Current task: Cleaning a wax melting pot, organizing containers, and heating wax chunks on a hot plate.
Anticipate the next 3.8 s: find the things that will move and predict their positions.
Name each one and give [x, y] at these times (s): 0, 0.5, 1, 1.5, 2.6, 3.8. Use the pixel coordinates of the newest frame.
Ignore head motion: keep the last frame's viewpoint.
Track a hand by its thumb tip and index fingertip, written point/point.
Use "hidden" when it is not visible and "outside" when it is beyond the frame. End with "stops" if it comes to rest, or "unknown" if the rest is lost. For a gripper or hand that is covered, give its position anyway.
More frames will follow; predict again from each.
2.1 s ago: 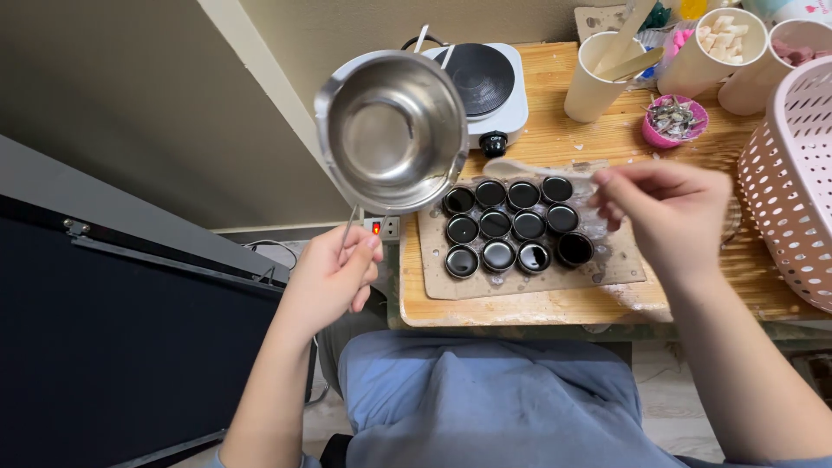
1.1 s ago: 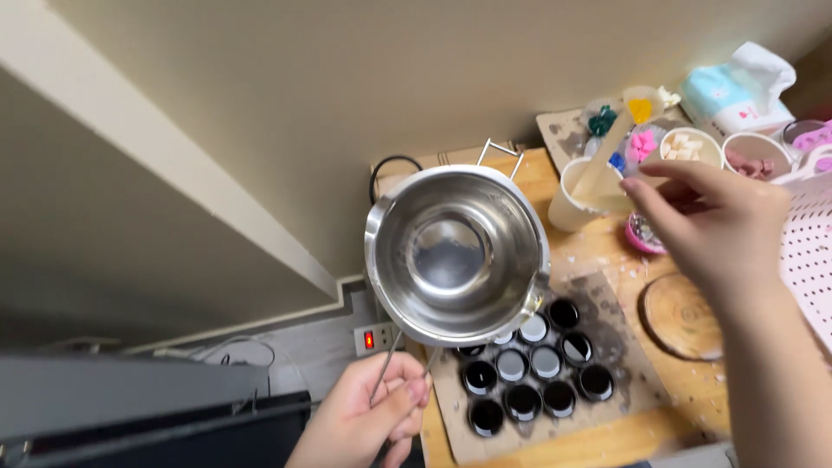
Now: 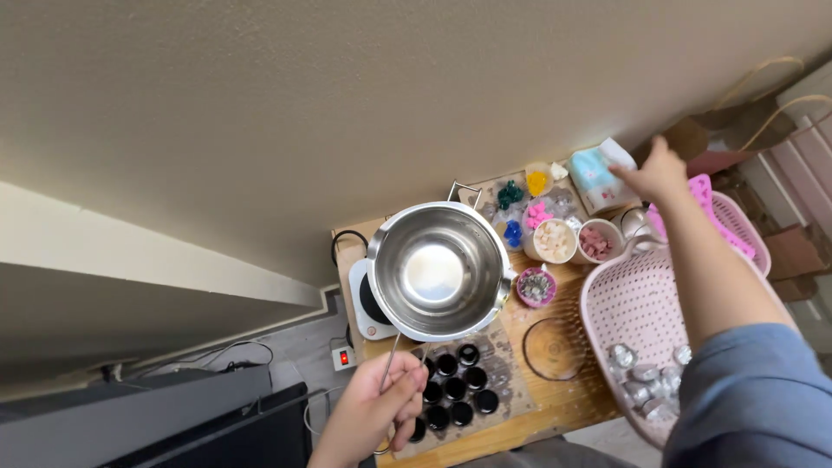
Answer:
stainless steel melting pot: [438, 272] [460, 256] [466, 257] [459, 253] [465, 242] [465, 265]
white tissue: [616, 156] [619, 173] [626, 179] [687, 160] [572, 406] [540, 389]
left hand: [420, 371]/[419, 389] [444, 355]/[444, 367] [451, 357]/[454, 370] [447, 355]/[448, 366] [498, 356]/[493, 347] [528, 392]/[502, 369]
right hand: [612, 170]/[661, 135] [627, 171]/[637, 171] [637, 167]/[648, 165] [732, 126]/[713, 136] [634, 318]/[601, 302] [527, 421]/[532, 331]

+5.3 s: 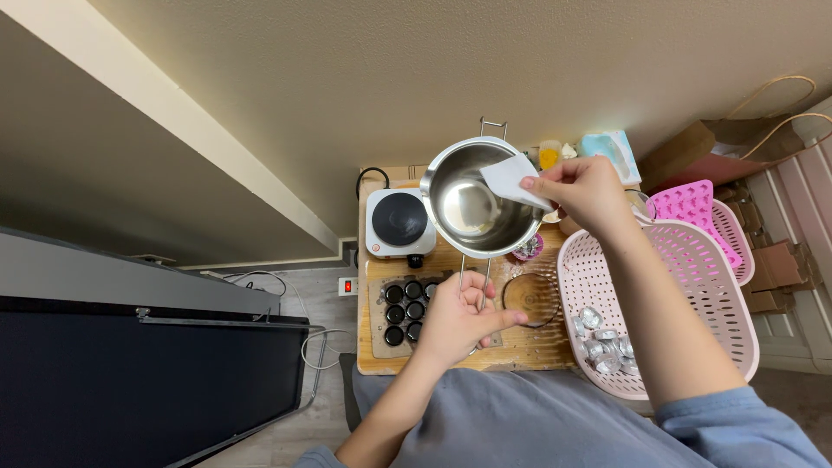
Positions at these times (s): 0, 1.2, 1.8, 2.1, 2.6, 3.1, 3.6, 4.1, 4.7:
stainless steel melting pot: [484, 198] [455, 189] [488, 194] [490, 197] [494, 209] [504, 224] [513, 231] [513, 227] [511, 236]
white tissue: [515, 181] [509, 259] [586, 137] [563, 154] [597, 161] [502, 227] [484, 262] [481, 262] [526, 286]
left hand: [521, 316]/[491, 299] [513, 297]/[485, 285] [453, 287]/[461, 303] [432, 268]/[458, 306] [458, 282]/[473, 313] [475, 294]/[478, 325] [488, 297]/[496, 328] [486, 294]/[494, 326] [478, 300]/[489, 334]
right hand: [525, 184]/[540, 195] [516, 256]/[523, 267] [595, 159]/[589, 145] [572, 190]/[563, 176] [656, 160]/[650, 147] [540, 247]/[540, 236] [519, 272]/[485, 273] [493, 273]/[479, 263] [546, 289]/[527, 280]

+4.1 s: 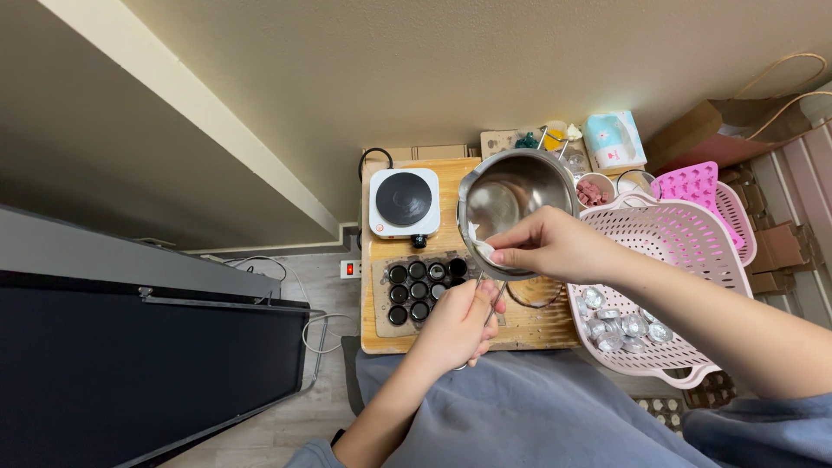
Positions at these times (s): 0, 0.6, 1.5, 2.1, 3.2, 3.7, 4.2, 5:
stainless steel melting pot: [517, 213] [515, 222] [515, 216] [522, 226] [517, 230] [515, 227] [517, 220] [517, 230]
white tissue: [485, 248] [530, 272] [509, 271] [507, 281] [473, 254] [496, 215] [503, 279] [482, 279]
left hand: [490, 280]/[497, 312] [481, 286]/[492, 320] [482, 284]/[494, 315] [489, 289]/[501, 321] [500, 290]/[510, 317] [496, 293]/[510, 315] [494, 289]/[513, 313] [487, 292]/[513, 321]
right hand: [497, 259]/[482, 250] [550, 275]/[531, 266] [507, 271]/[494, 261] [504, 278]/[495, 268] [478, 256]/[483, 251] [512, 203]/[514, 196] [495, 254]/[498, 244] [503, 282]/[490, 268]

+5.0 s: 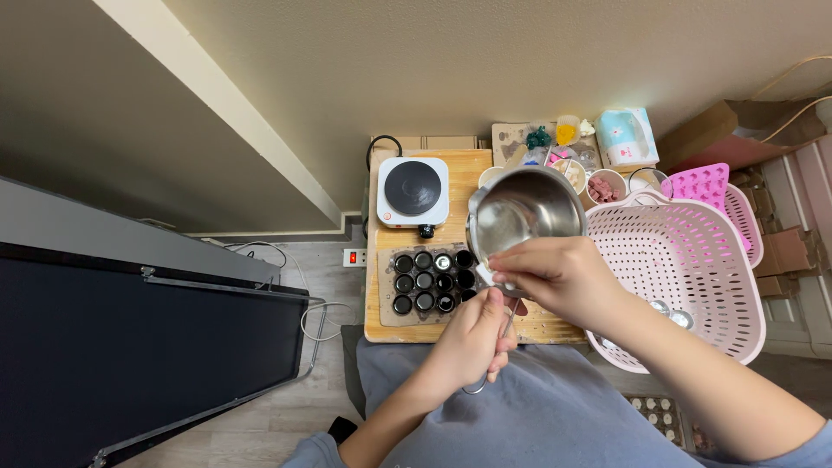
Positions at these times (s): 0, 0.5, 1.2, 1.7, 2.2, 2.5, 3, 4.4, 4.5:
stainless steel melting pot: [526, 226] [535, 242] [530, 233] [507, 224] [522, 235] [515, 234] [498, 234] [706, 258] [717, 265]
white tissue: [490, 273] [478, 211] [494, 240] [492, 243] [485, 210] [479, 261] [460, 253] [675, 277] [684, 292]
left hand: [494, 286]/[518, 317] [519, 304]/[520, 327] [499, 295]/[517, 317] [491, 294]/[501, 311] [502, 307]/[513, 322] [496, 305]/[504, 320] [466, 299]/[469, 312] [653, 317]/[655, 329] [663, 324]/[659, 335]
right hand: [511, 278]/[499, 263] [487, 225]/[489, 213] [513, 253]/[494, 228] [499, 250]/[499, 247] [500, 240]/[495, 223] [484, 264]/[490, 258] [461, 258]/[454, 237] [694, 273]/[694, 273] [686, 297]/[682, 287]

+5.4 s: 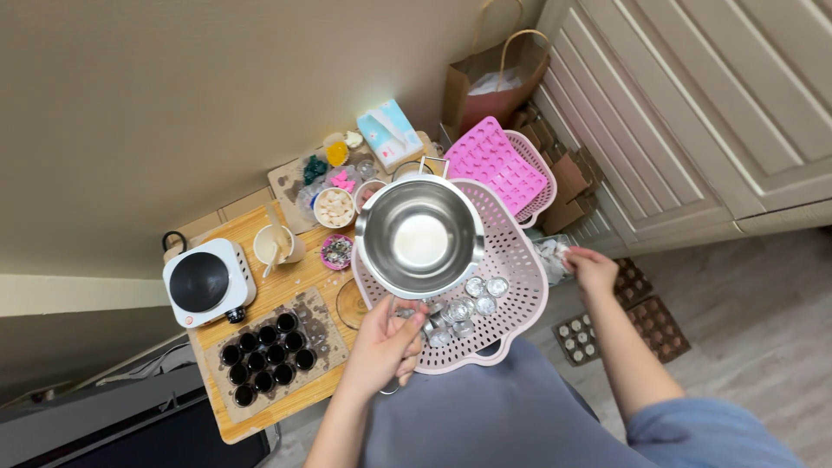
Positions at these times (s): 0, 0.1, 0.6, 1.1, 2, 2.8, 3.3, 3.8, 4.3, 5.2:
stainless steel melting pot: [420, 237] [421, 237] [411, 229] [366, 231] [335, 240] [325, 246] [308, 263] [315, 276] [338, 286] [331, 270]
white tissue: [390, 131] [390, 131] [390, 131] [390, 131] [370, 75] [359, 118] [263, 278] [300, 281] [329, 278] [351, 270]
left hand: [420, 314]/[424, 313] [423, 313]/[424, 313] [415, 305]/[416, 302] [388, 304]/[387, 302] [366, 310]/[366, 305] [355, 323]/[352, 316] [331, 343]/[331, 335] [327, 354]/[330, 349] [340, 362]/[347, 354] [328, 354]/[329, 348]
right hand: [568, 253]/[569, 248] [561, 259]/[564, 254] [569, 246]/[571, 239] [401, 117]/[409, 93] [374, 45]/[389, 52] [400, 86]/[364, 73] [290, 257]/[237, 216] [328, 283]/[286, 275] [372, 276]/[326, 268] [363, 312]/[410, 277]

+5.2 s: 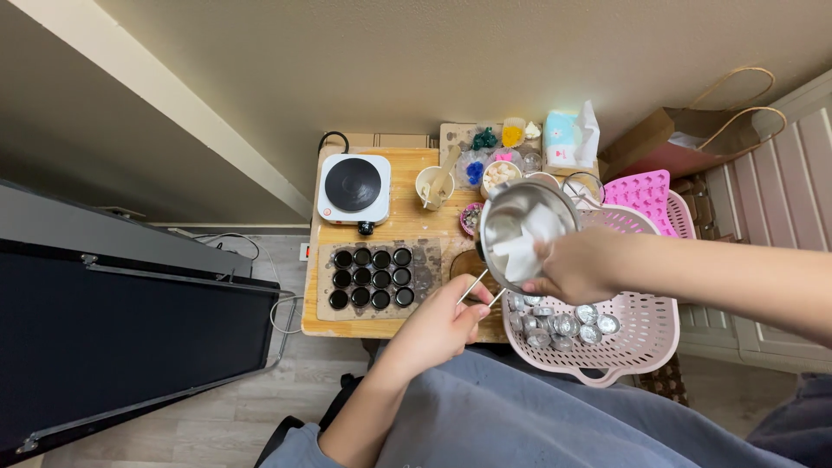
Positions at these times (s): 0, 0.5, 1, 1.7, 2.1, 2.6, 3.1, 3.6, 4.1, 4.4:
stainless steel melting pot: [530, 238] [513, 214] [502, 250] [498, 255] [508, 258] [509, 258] [512, 257] [536, 269] [541, 263] [530, 252]
white tissue: [524, 247] [515, 238] [502, 255] [482, 275] [489, 241] [487, 260] [516, 281] [540, 261] [543, 232] [514, 238]
left hand: [486, 309]/[486, 305] [496, 302]/[494, 282] [534, 344]/[505, 339] [530, 341]/[522, 340] [530, 355]/[510, 350] [532, 350]/[530, 338] [526, 352]/[513, 351] [526, 371]/[502, 353] [495, 367]/[473, 332] [497, 357]/[471, 325]
right hand: [524, 290]/[567, 282] [547, 272]/[525, 261] [526, 315]/[518, 281] [487, 311]/[470, 298] [514, 245]/[470, 267] [493, 307]/[475, 287] [523, 339]/[512, 296] [564, 318]/[557, 255] [567, 277]/[552, 222] [562, 269]/[541, 243]

